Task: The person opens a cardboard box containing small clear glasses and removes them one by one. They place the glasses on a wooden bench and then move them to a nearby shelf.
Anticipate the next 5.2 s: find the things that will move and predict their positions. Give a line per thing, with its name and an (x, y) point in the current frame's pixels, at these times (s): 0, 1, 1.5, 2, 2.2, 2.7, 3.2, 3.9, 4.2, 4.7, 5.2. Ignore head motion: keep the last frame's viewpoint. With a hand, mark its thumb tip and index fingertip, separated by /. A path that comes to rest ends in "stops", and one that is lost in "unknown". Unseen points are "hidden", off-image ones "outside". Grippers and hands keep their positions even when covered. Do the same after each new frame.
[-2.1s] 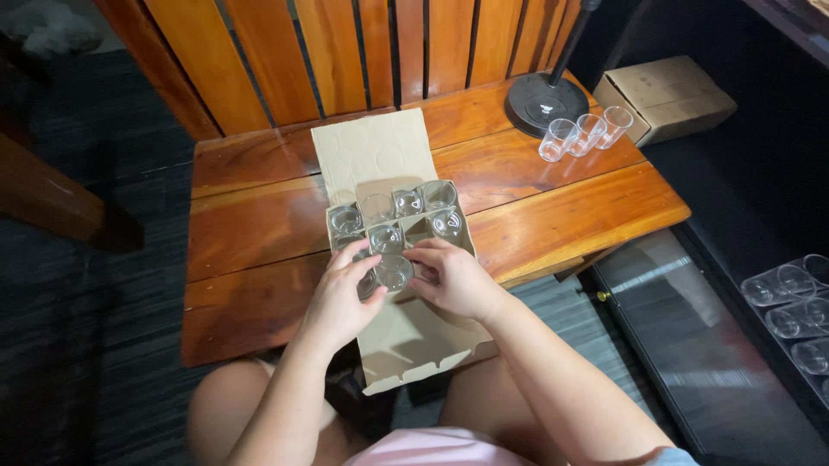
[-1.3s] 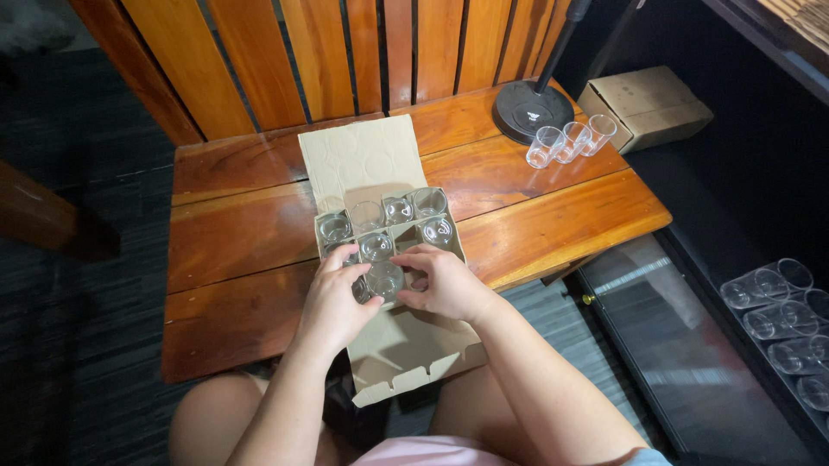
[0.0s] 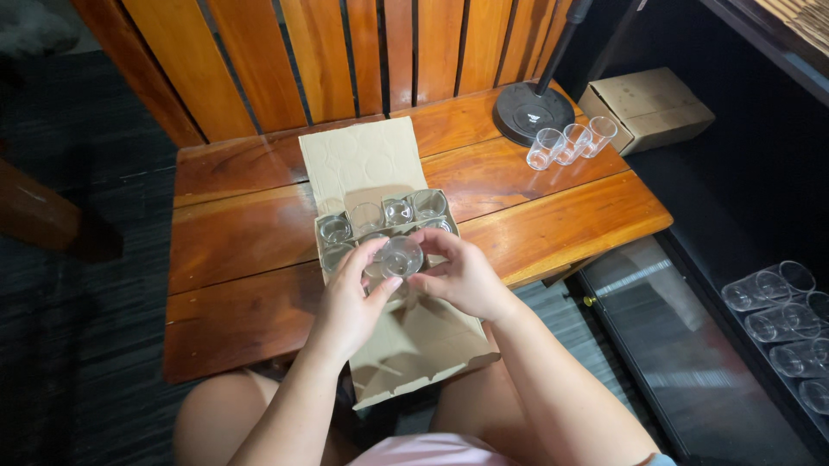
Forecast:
small clear glass: (396, 259) (498, 191) (517, 164) (517, 152) stops
left hand: (399, 280)/(385, 236) (504, 208)/(486, 171) (526, 183)/(509, 153) (524, 168)/(509, 151) (522, 164)/(506, 149) (522, 165)/(505, 149) (523, 169)/(500, 146) (457, 189)/(448, 165) (359, 244)/(352, 225) (333, 308)/(328, 292) (341, 307)/(336, 284)
right hand: (407, 281)/(410, 238) (487, 216)/(518, 177) (510, 181)/(535, 161) (514, 169)/(534, 152) (514, 165)/(533, 151) (515, 164)/(530, 154) (518, 169)/(530, 156) (490, 211)/(501, 203) (451, 231)/(459, 222) (382, 296)/(373, 275) (371, 298)/(361, 275)

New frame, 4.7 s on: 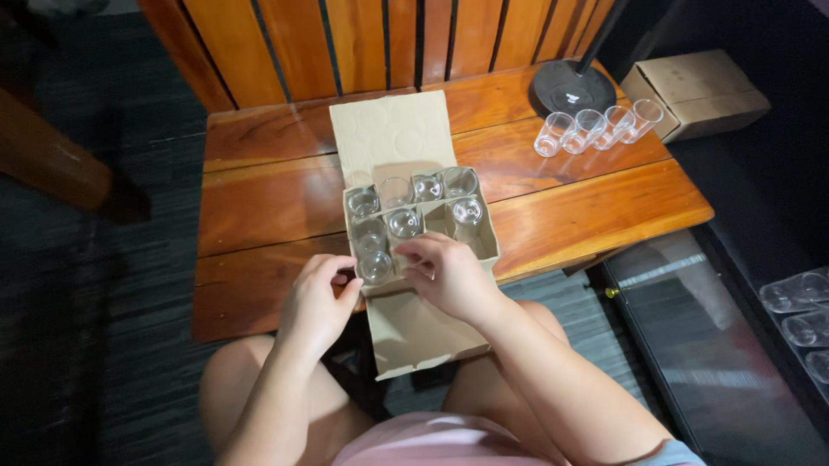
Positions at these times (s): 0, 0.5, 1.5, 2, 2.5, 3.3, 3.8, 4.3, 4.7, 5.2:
small clear glass: (376, 267) (375, 264) (376, 265) (378, 261) (393, 241) (549, 211) (618, 195) (643, 170) (655, 153) (656, 145)
left hand: (358, 282)/(353, 265) (366, 282)/(361, 259) (368, 283)/(362, 255) (371, 275)/(363, 252) (399, 246)/(389, 215) (575, 206)/(536, 186) (645, 196)/(606, 191) (648, 190)/(629, 158) (655, 175)/(635, 149) (663, 166)/(635, 146)
right hand: (409, 272)/(401, 251) (396, 275)/(387, 251) (391, 281)/(386, 253) (393, 278)/(389, 249) (408, 259)/(409, 221) (538, 236)/(574, 195) (600, 214)/(644, 193) (630, 183)/(666, 166) (644, 162)/(677, 148) (638, 151)/(668, 142)

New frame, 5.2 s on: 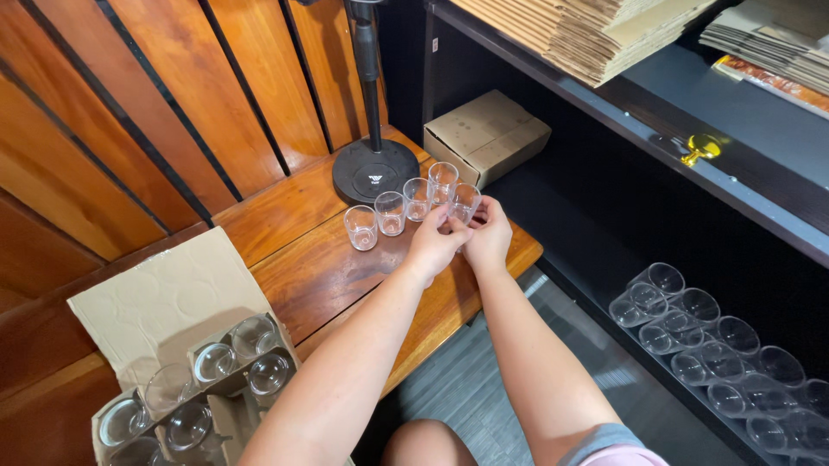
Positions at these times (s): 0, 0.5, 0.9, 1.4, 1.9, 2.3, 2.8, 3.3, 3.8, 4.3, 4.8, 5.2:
small clear glass: (188, 427) (188, 427) (188, 427) (188, 427) (188, 427) (188, 427) (185, 424) (185, 425) (187, 424) (189, 422) (194, 422) (171, 431)
left hand: (473, 227)/(447, 209) (474, 229)/(447, 209) (471, 262)/(446, 233) (295, 354)/(303, 323) (134, 465)/(121, 447) (169, 450)/(161, 427) (181, 447)/(161, 420) (180, 448)/(161, 421) (184, 446)/(163, 420) (187, 445)/(166, 417) (169, 444)/(170, 417) (134, 453)/(142, 417)
right hand: (447, 217)/(470, 200) (448, 221)/(471, 198) (465, 233)/(489, 213) (393, 302)/(400, 287) (269, 395)/(274, 373) (199, 452)/(187, 411) (198, 452)/(193, 401) (199, 452)/(193, 402) (199, 450)/(192, 402) (201, 451)/(197, 402) (193, 457)/(199, 405) outside/(179, 397)

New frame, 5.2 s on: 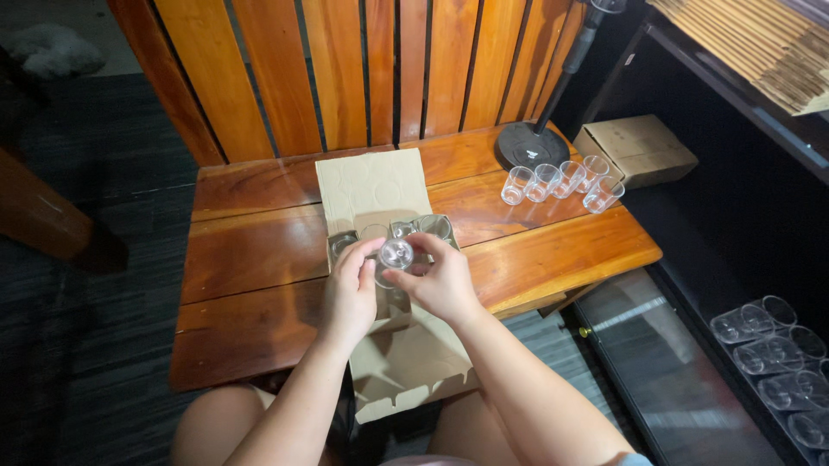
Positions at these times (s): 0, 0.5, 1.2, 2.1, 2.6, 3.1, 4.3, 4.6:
small clear glass: (395, 258) (472, 234) (550, 219) (586, 194) (585, 196) (584, 197) stops
left hand: (371, 261)/(383, 241) (459, 228)/(455, 235) (555, 234)/(526, 208) (590, 223)/(568, 200) (591, 218)/(566, 195) (596, 220)/(571, 199) (425, 264)/(424, 248) (435, 270)/(430, 244)
right hand: (388, 274)/(405, 239) (459, 248)/(490, 212) (540, 239)/(569, 215) (575, 219)/(592, 197) (575, 214)/(594, 199) (569, 214)/(596, 203) (444, 269)/(456, 240) (439, 274)/(452, 242)

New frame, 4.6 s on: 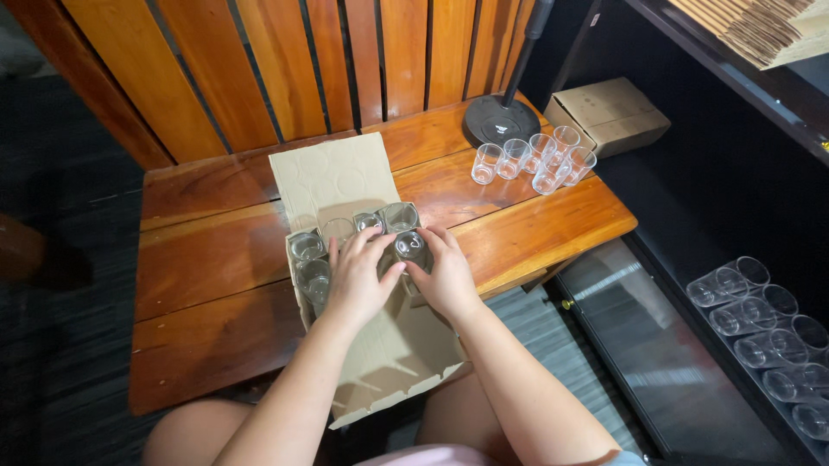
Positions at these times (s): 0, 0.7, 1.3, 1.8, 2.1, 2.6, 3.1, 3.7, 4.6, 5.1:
small clear glass: (409, 246) (409, 245) (408, 244) (409, 244) (411, 244) (432, 234) (489, 214) (518, 202) (526, 178) (526, 179)
left hand: (401, 264)/(393, 236) (401, 265)/(392, 239) (402, 264)/(393, 240) (402, 264)/(393, 240) (393, 258)/(395, 238) (412, 239)/(417, 216) (483, 211)/(481, 228) (524, 218)/(507, 200) (532, 201)/(512, 178) (533, 199)/(517, 179)
right hand: (407, 267)/(418, 231) (407, 265)/(418, 229) (409, 264)/(419, 230) (407, 267)/(417, 233) (402, 265)/(417, 232) (420, 244)/(443, 213) (477, 231)/(512, 200) (510, 219)/(538, 196) (515, 192)/(541, 182) (515, 193)/(541, 184)

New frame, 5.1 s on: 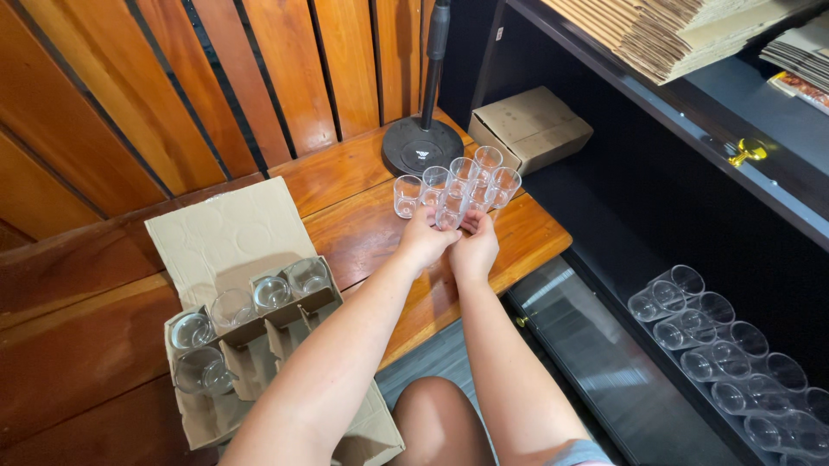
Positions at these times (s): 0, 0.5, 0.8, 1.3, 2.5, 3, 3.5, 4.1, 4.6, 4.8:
small clear glass: (203, 371) (203, 371) (203, 371) (203, 371) (203, 372) (203, 372) (207, 371) (225, 346) (343, 284) (379, 265)
left hand: (459, 232)/(442, 210) (405, 263)/(395, 238) (272, 285)/(261, 263) (183, 388)/(166, 363) (198, 402)/(178, 363) (199, 401)/(178, 363) (205, 400)/(181, 364) (225, 381)/(188, 335) (346, 310)/(330, 261) (381, 289)/(369, 244)
right hand: (441, 225)/(467, 214) (447, 242)/(464, 233) (403, 260)/(421, 246) (267, 346)/(274, 318) (213, 402)/(214, 349) (212, 403)/(215, 352) (214, 404)/(216, 355) (237, 372)/(247, 316) (341, 309)/(365, 263) (372, 286)/(400, 248)

